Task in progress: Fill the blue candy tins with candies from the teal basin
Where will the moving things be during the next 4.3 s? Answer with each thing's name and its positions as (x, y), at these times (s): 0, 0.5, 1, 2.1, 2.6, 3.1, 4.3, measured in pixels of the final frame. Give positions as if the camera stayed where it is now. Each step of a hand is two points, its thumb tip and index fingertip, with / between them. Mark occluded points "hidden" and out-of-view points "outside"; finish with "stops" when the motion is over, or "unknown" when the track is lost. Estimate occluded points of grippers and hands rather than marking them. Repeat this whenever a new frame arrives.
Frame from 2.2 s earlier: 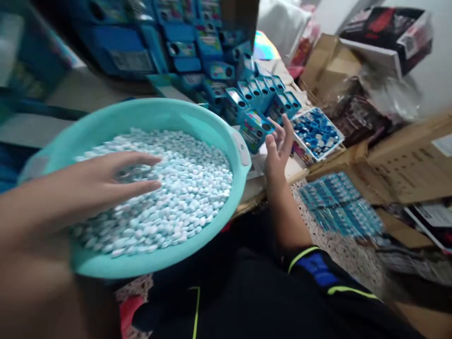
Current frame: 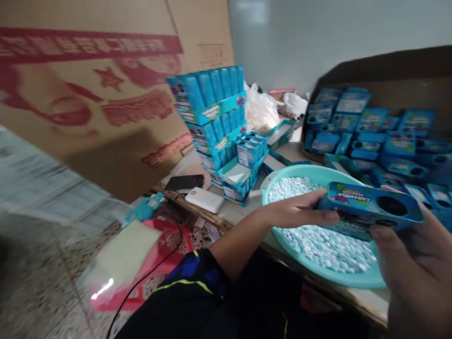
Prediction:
blue candy tin: (369, 211) (304, 218) (242, 159) (238, 159) (238, 151) stops
left hand: (351, 236)/(363, 213) (318, 261)/(304, 203) (251, 164)/(233, 148) (249, 162)/(238, 148) (296, 168)/(285, 168) (325, 200)/(311, 193) (323, 198)/(311, 190)

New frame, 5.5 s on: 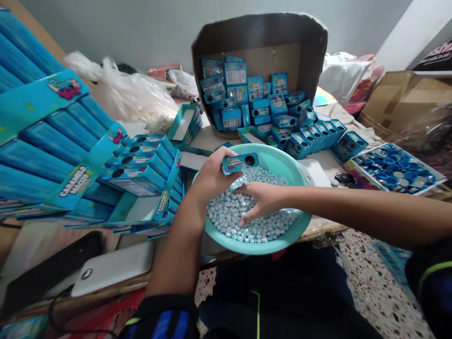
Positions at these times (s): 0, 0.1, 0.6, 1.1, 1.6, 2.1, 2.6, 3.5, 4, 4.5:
left hand: (242, 173)/(234, 161) (243, 174)/(234, 161) (242, 179)/(236, 161) (247, 186)/(244, 168) (251, 180)/(249, 161) (252, 176)/(245, 155) (247, 173)/(238, 155) (246, 171)/(234, 154) (247, 174)/(236, 155) (250, 175)/(236, 155)
right hand: (238, 226)/(230, 195) (238, 229)/(231, 202) (246, 173)/(251, 171) (250, 133)/(246, 138) (254, 133)/(246, 135) (259, 136)/(249, 131) (264, 130)/(247, 131) (245, 153)/(241, 153) (247, 155)/(248, 160) (250, 152)/(242, 144)

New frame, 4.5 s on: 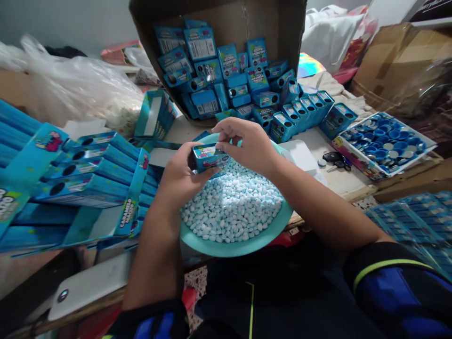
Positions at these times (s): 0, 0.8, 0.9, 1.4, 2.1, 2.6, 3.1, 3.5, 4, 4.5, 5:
blue candy tin: (210, 158) (213, 157) (211, 156) (254, 121) (306, 139) (306, 139) (306, 139) (306, 139) (310, 123) (265, 145) (251, 135)
left hand: (223, 171)/(207, 148) (224, 170)/(208, 147) (224, 171)/(208, 147) (222, 169)/(206, 143) (227, 190)/(221, 185) (229, 186)/(222, 184) (226, 182)/(220, 180) (224, 180)/(219, 179) (229, 191)/(225, 184) stops
right hand: (219, 145)/(209, 136) (226, 143)/(211, 121) (224, 145)/(213, 125) (253, 133)/(259, 108) (341, 152)/(340, 145) (322, 152)/(320, 151) (323, 153)/(321, 155) (320, 154)/(322, 148) (295, 142)/(301, 120) (269, 151)/(260, 142) (255, 143)/(249, 132)

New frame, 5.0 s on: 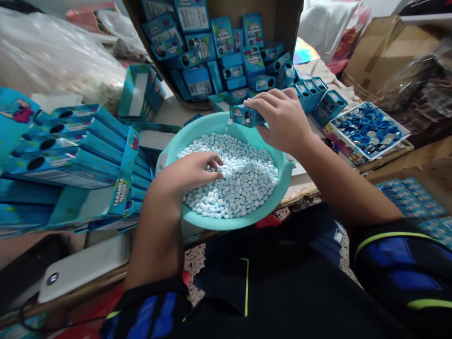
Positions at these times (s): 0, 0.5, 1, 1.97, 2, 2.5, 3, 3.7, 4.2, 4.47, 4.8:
blue candy tin: (247, 115) (297, 103) (297, 125) (297, 125) (297, 125) (276, 125) (284, 119) (299, 125) (299, 125) (299, 125) (288, 117)
right hand: (251, 124)/(245, 111) (287, 119)/(301, 97) (322, 129)/(327, 107) (308, 133)/(309, 114) (304, 133)/(308, 114) (284, 137)/(274, 119) (286, 134)/(286, 111) (331, 131)/(326, 114) (318, 133)/(308, 123) (302, 137)/(301, 121) (295, 127)/(293, 112)

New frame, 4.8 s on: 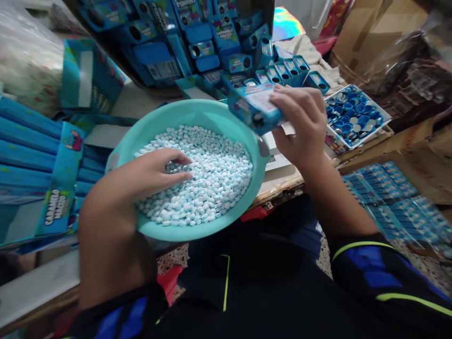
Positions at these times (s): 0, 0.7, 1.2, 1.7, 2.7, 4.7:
blue candy tin: (257, 107) (283, 110) (278, 114) (278, 114) hidden outside
left hand: (192, 173)/(188, 165) (192, 173)/(187, 165) (188, 170)/(184, 164) (191, 170)/(185, 164) (194, 187)/(196, 174) (198, 188)/(197, 179)
right hand: (265, 119)/(263, 101) (276, 116)/(282, 102) (268, 134)/(284, 100) (283, 126)/(284, 103) unknown

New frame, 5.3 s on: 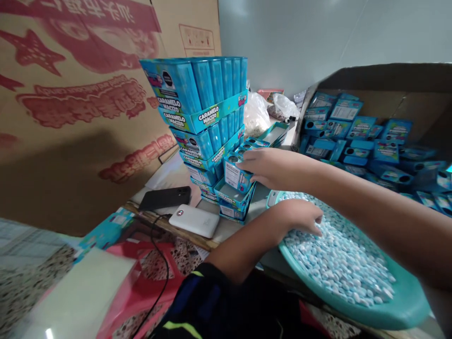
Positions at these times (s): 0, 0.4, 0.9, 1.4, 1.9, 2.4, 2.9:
blue candy tin: outside outside outside outside (442, 227) outside outside
right hand: (249, 179)/(244, 177) (254, 177)/(252, 165) (417, 201)/(424, 194) outside (440, 234)/outside (314, 230)/(315, 217) (311, 243)/(315, 225)

